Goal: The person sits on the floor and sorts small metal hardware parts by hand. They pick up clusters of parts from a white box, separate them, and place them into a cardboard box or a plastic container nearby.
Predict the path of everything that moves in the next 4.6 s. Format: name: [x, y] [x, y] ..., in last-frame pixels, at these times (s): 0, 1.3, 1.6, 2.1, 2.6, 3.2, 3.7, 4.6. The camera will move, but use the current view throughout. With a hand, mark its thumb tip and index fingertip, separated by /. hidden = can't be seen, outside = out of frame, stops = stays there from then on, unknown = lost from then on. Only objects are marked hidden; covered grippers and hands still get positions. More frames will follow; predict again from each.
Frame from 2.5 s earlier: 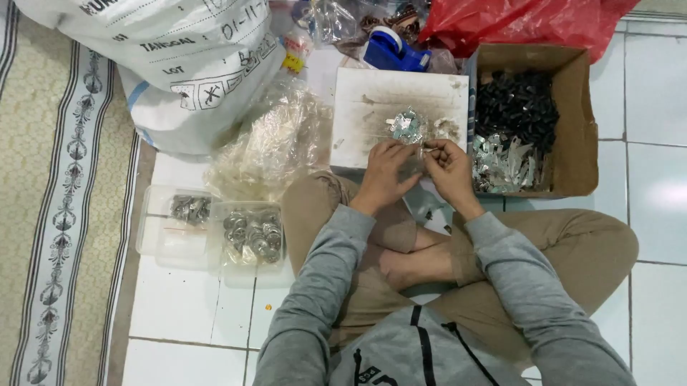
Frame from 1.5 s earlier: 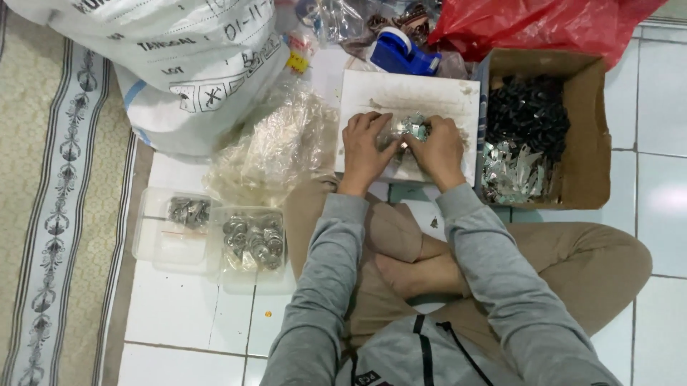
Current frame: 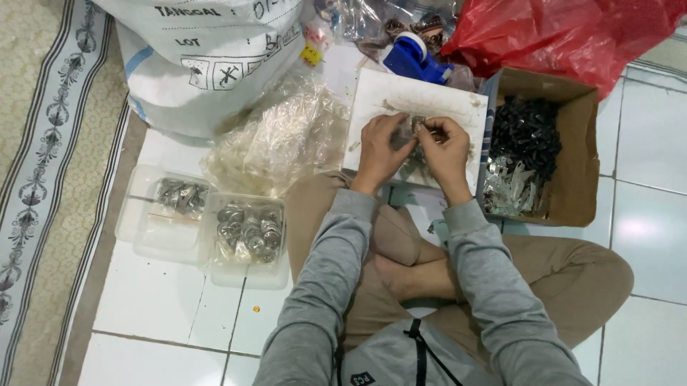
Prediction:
right hand: [420, 124]/[426, 124] [425, 137]/[421, 130] [435, 125]/[433, 119] [426, 129]/[427, 124] [416, 126]/[421, 121] [418, 163]/[417, 121] [427, 142]/[422, 134] [420, 113]/[421, 106]

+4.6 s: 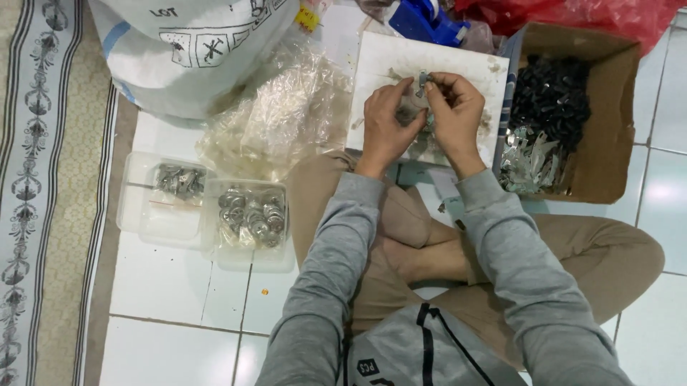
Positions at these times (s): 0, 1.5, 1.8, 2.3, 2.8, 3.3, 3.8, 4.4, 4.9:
cluster of silver metal clips: [426, 129] [444, 119] [445, 117] [437, 125] [437, 125] [437, 125] [433, 119] [444, 115] [436, 117]
right hand: [429, 84]/[431, 76] [433, 131]/[443, 94] [438, 127]/[441, 105] [441, 112]/[443, 100] [432, 84]/[436, 71] [452, 103]/[458, 88] [432, 111]/[430, 106] [450, 118]/[451, 103] [432, 119]/[434, 105]

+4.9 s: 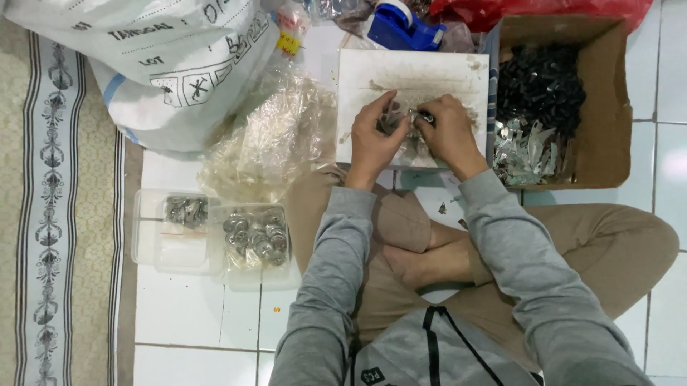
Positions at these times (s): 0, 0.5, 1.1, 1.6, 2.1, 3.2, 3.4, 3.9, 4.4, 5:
cluster of silver metal clips: [416, 122] [413, 116] [400, 105] hidden hidden hidden hidden hidden hidden hidden
right hand: [418, 123]/[418, 109] [413, 122]/[417, 108] [407, 108]/[407, 99] [437, 113]/[436, 99] [428, 136]/[430, 133] [429, 135]/[431, 116] [428, 136]/[431, 124] [432, 138]/[436, 139] [421, 109]/[422, 97] [419, 105]/[412, 88]

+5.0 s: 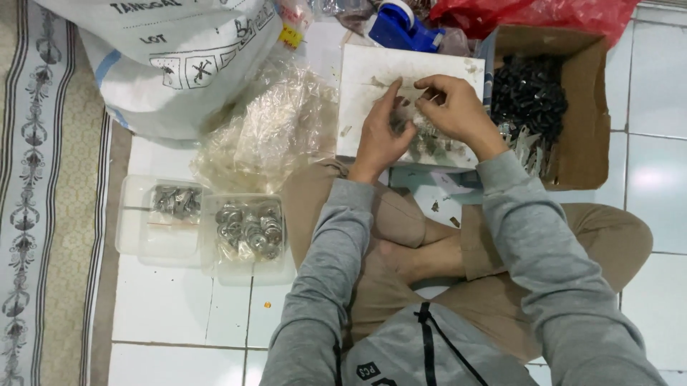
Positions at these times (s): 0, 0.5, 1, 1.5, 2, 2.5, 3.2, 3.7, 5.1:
small clear plastic bag for metal parts: [403, 116] [422, 124] [438, 122] [403, 112] [391, 106] [398, 109] [421, 117] stops
left hand: [411, 124]/[401, 81] [411, 121]/[416, 105] [430, 145]/[429, 126] [380, 99]/[377, 90] [391, 106]/[388, 107] [400, 111]/[397, 108] [390, 127]/[388, 118] [391, 113]/[399, 125] [400, 120]/[397, 113]
right hand: [423, 101]/[417, 84] [442, 106]/[438, 96] [442, 145]/[443, 136] [415, 123]/[413, 101] [409, 118]/[412, 113] [409, 117]/[410, 114] [429, 140]/[430, 133] [433, 122]/[435, 99] [409, 141]/[411, 109]

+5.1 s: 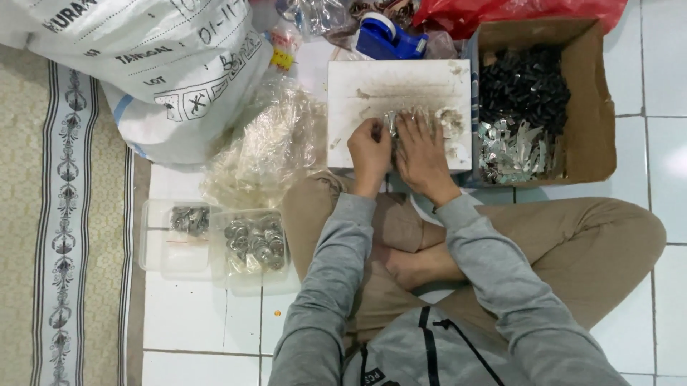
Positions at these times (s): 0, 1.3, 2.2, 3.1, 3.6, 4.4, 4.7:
small clear plastic bag for metal parts: [401, 124] [388, 123] [391, 130] [205, 232] [197, 216] stops
left hand: [386, 129]/[383, 122] [374, 128]/[370, 119] [365, 134]/[365, 129] [194, 268]/[169, 267] [192, 254]/[182, 250] [389, 199]/[375, 183] [474, 171]/[475, 152]
right hand: [396, 149]/[395, 117] [389, 144]/[399, 111] [402, 120]/[413, 110] [202, 233]/[192, 222] [233, 189]/[225, 177] [531, 153]/[539, 147] [532, 147]/[528, 137]

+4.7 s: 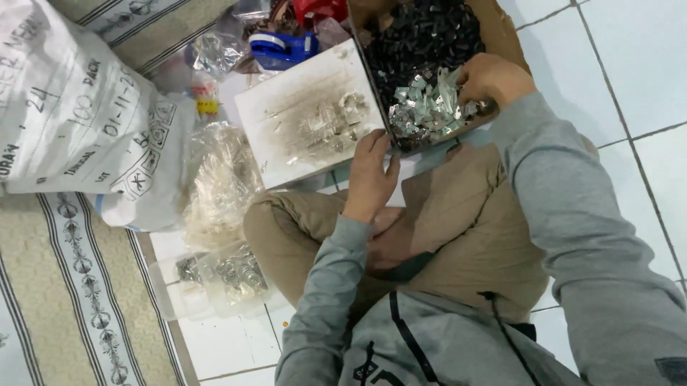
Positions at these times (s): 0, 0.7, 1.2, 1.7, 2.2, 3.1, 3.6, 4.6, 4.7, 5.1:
handful of silver metal clips: hidden hidden hidden hidden [445, 97] [440, 90] [437, 86] [339, 109] [332, 109] [319, 108]
left hand: [396, 153]/[390, 135] [443, 143]/[438, 106] [433, 134]/[436, 123] [427, 133]/[432, 128] [437, 109]/[435, 105] [431, 85]/[431, 84] [430, 76]/[430, 75] [320, 115]/[318, 111] [318, 119]/[317, 113] [303, 126]/[303, 103]
right hand: [461, 104]/[458, 93] [471, 102]/[473, 105] [465, 103]/[459, 105] [464, 97]/[456, 105] [461, 97]/[452, 93] [433, 83]/[433, 84] [436, 49]/[426, 81] [356, 107]/[351, 102] [344, 106]/[337, 101] [335, 109]/[314, 96]

